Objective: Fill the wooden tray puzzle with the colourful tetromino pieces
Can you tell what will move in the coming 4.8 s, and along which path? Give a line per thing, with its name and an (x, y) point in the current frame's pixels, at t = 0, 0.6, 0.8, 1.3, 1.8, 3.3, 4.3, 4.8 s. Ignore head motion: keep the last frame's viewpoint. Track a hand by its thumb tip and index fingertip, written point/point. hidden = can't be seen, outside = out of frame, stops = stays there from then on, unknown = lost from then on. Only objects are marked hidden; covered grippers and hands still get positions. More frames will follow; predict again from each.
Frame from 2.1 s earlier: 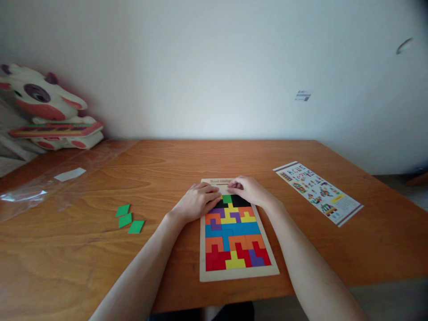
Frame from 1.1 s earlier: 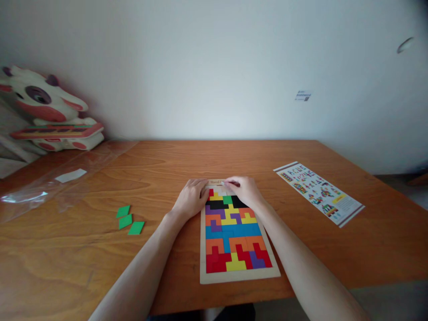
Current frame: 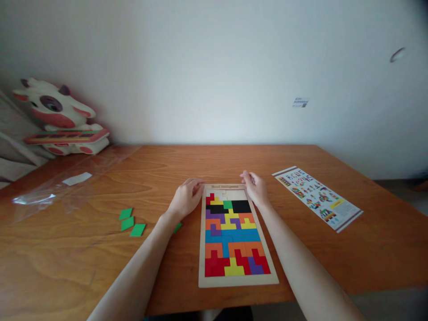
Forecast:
green square piece: (177, 227) (177, 227) (178, 223) (203, 205) (224, 189) (242, 197) (243, 196) (246, 190)
green square piece: (138, 230) (138, 230) (138, 230) (138, 230) (138, 230) hidden (182, 195) (219, 191)
left hand: (203, 186)/(206, 184) (174, 235)/(176, 216) (178, 228)/(183, 219) (215, 195)/(218, 193) (226, 199)/(230, 197) (173, 205)/(160, 213) (191, 189)/(185, 197) (220, 195)/(222, 191)
right hand: (243, 172)/(239, 177) (246, 172)/(240, 180) (237, 181)/(233, 188) (238, 182)/(234, 188) (231, 189)/(226, 186) (241, 194)/(240, 194) (240, 202)/(240, 194) (241, 196)/(243, 189)

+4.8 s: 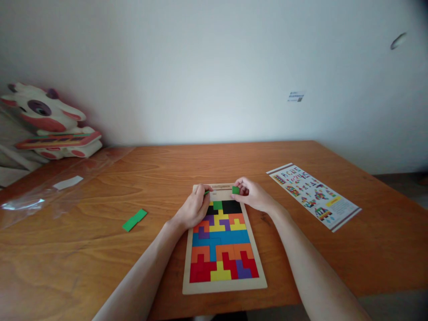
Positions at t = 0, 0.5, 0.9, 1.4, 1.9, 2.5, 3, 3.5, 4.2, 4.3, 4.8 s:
green square piece: (236, 190) (242, 193) (246, 195) (254, 187) (246, 199) (246, 201) (244, 203) (240, 199) (234, 195) (234, 194) hidden
green square piece: (207, 191) (200, 187) (210, 195) (207, 194) (211, 197) (212, 198) (212, 199) (215, 197) (213, 197) (216, 196) (218, 207)
black long piece: (231, 203) (231, 203) (230, 203) (237, 185) (243, 189) stops
black long piece: (232, 210) (232, 210) (232, 210) (232, 210) (230, 209) (230, 211) (228, 212) (245, 187) hidden hidden hidden
left hand: (209, 195)/(212, 191) (207, 188)/(209, 184) (214, 198)/(217, 196) (211, 195)/(215, 192) (214, 200)/(216, 197) (214, 201)/(216, 198) (214, 200)/(217, 198) (218, 201)/(218, 193) (217, 201)/(214, 190) (217, 201)/(214, 191) (213, 205)/(219, 203)
right hand: (232, 196)/(234, 188) (237, 191)/(235, 194) (231, 204)/(233, 202) (240, 186)/(243, 190) (232, 213)/(235, 206) (233, 214)/(234, 210) (230, 215)/(234, 212) (244, 193)/(247, 190) (217, 195)/(217, 197) (219, 195)/(219, 197) (220, 205)/(222, 204)

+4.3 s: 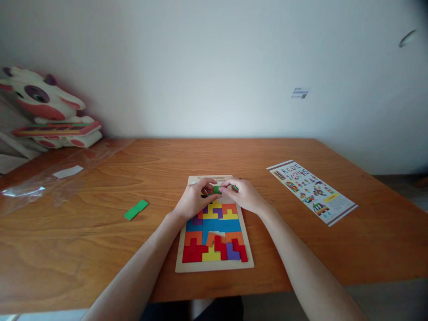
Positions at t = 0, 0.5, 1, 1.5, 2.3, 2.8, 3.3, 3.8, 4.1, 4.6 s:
green square piece: (235, 188) hidden hidden hidden hidden hidden (259, 241) (258, 248) (264, 252) hidden
green square piece: (217, 189) (219, 200) stops
red tetromino piece: (220, 247) (220, 247) (220, 247) (221, 243) (219, 246) (223, 250) (242, 228) (249, 238) (254, 243) (257, 252)
red tetromino piece: (239, 250) (239, 250) (239, 250) (242, 264) (242, 266) (244, 257) (242, 255) (242, 255) (242, 254) (242, 251)
left hand: (218, 194)/(216, 184) (214, 198)/(220, 196) (208, 244)/(216, 240) (211, 248)/(218, 242) (210, 251)/(221, 240) (209, 249)/(220, 241) (212, 264)/(221, 257) (211, 258)/(221, 248) (211, 266)/(221, 262) (228, 262)/(246, 248)
right hand: (220, 188)/(220, 191) (221, 199)/(222, 197) (235, 226)/(233, 225) (224, 255)/(225, 243) (228, 259)/(218, 248) (222, 264)/(224, 249) (239, 234)/(239, 233) (241, 242)/(242, 240) (243, 248)/(247, 248) (247, 260)/(242, 248)

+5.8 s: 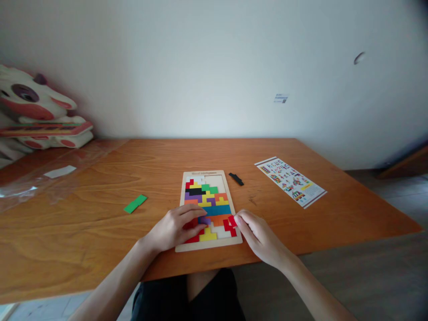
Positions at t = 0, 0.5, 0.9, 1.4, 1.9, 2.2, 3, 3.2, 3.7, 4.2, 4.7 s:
green square piece: hidden (245, 224) (242, 225) (240, 227) (237, 227) (235, 226) (244, 222) (246, 221) (237, 185) (221, 177) (219, 186)
red tetromino piece: (233, 220) (226, 220) (228, 225) (219, 225) (211, 228) (212, 233) stops
purple tetromino piece: (205, 220) (206, 222) (217, 241) (202, 209) (204, 216) (210, 220) (221, 233) (222, 236) stops
left hand: (203, 226)/(208, 215) (205, 229)/(210, 219) (211, 249)/(222, 233) (201, 216)/(203, 203) (204, 220)/(207, 207) (206, 227)/(210, 214) (210, 248)/(221, 242) (211, 248)/(223, 243) (204, 197)/(207, 189) (211, 202)/(217, 191) (210, 198)/(216, 193)
right hand: (238, 219)/(236, 228) (227, 219)/(223, 215) (231, 228)/(222, 222) (220, 223)/(221, 225) (212, 226)/(215, 230) (215, 223)/(213, 219) (226, 234)/(223, 237) (237, 221)/(235, 225) (229, 187)/(228, 181) (216, 177)/(215, 177) (220, 183)/(217, 182)

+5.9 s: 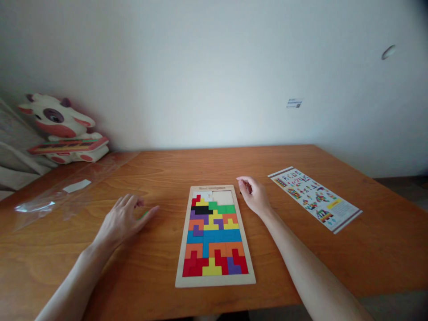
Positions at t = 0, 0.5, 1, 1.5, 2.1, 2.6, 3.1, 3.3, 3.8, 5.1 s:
green square piece: hidden (151, 209) (154, 206) (157, 204) (195, 187) (230, 190) (229, 197) (229, 202) stops
green square piece: hidden hidden (159, 219) (157, 221) (147, 212) (210, 195) (221, 200) (222, 202) stops
left hand: (157, 208)/(147, 207) (156, 211)/(147, 216) (170, 215)/(167, 210) (157, 224)/(158, 217) (151, 216)/(153, 210) (210, 192)/(210, 190) (223, 201)/(222, 200) (221, 202)/(222, 202) (212, 196)/(216, 195) (195, 193)/(202, 191)
right hand: (241, 182)/(238, 180) (249, 177)/(247, 176) (237, 184)/(234, 181) (153, 207)/(160, 199) (194, 192)/(192, 185) (232, 192)/(229, 186) (229, 198)/(226, 195) (230, 200)/(226, 198) (234, 191)/(231, 191) (211, 195)/(210, 194)

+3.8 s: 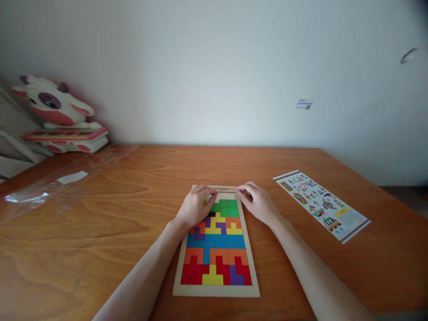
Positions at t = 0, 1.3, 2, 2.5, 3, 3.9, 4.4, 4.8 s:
white tetromino piece: hidden (208, 194) (206, 192) (208, 193) (207, 199) (207, 185) (196, 180) (197, 181)
yellow T-shaped piece: (204, 205) (204, 205) (204, 205) (204, 205) (204, 205) (204, 205) (201, 202) (208, 191)
left hand: (216, 196)/(219, 195) (197, 192)/(204, 191) (205, 188)/(207, 187) (203, 189)/(204, 188) (202, 188)/(204, 188) (209, 188)/(211, 187) (200, 180)/(199, 181) (200, 181)/(200, 180)
right hand: (239, 193)/(235, 192) (214, 195)/(212, 194) (208, 188)/(207, 187) (209, 200)/(209, 196) (209, 210)/(207, 198) (210, 185)/(211, 186) (199, 205)/(204, 197) (208, 194)/(208, 191)

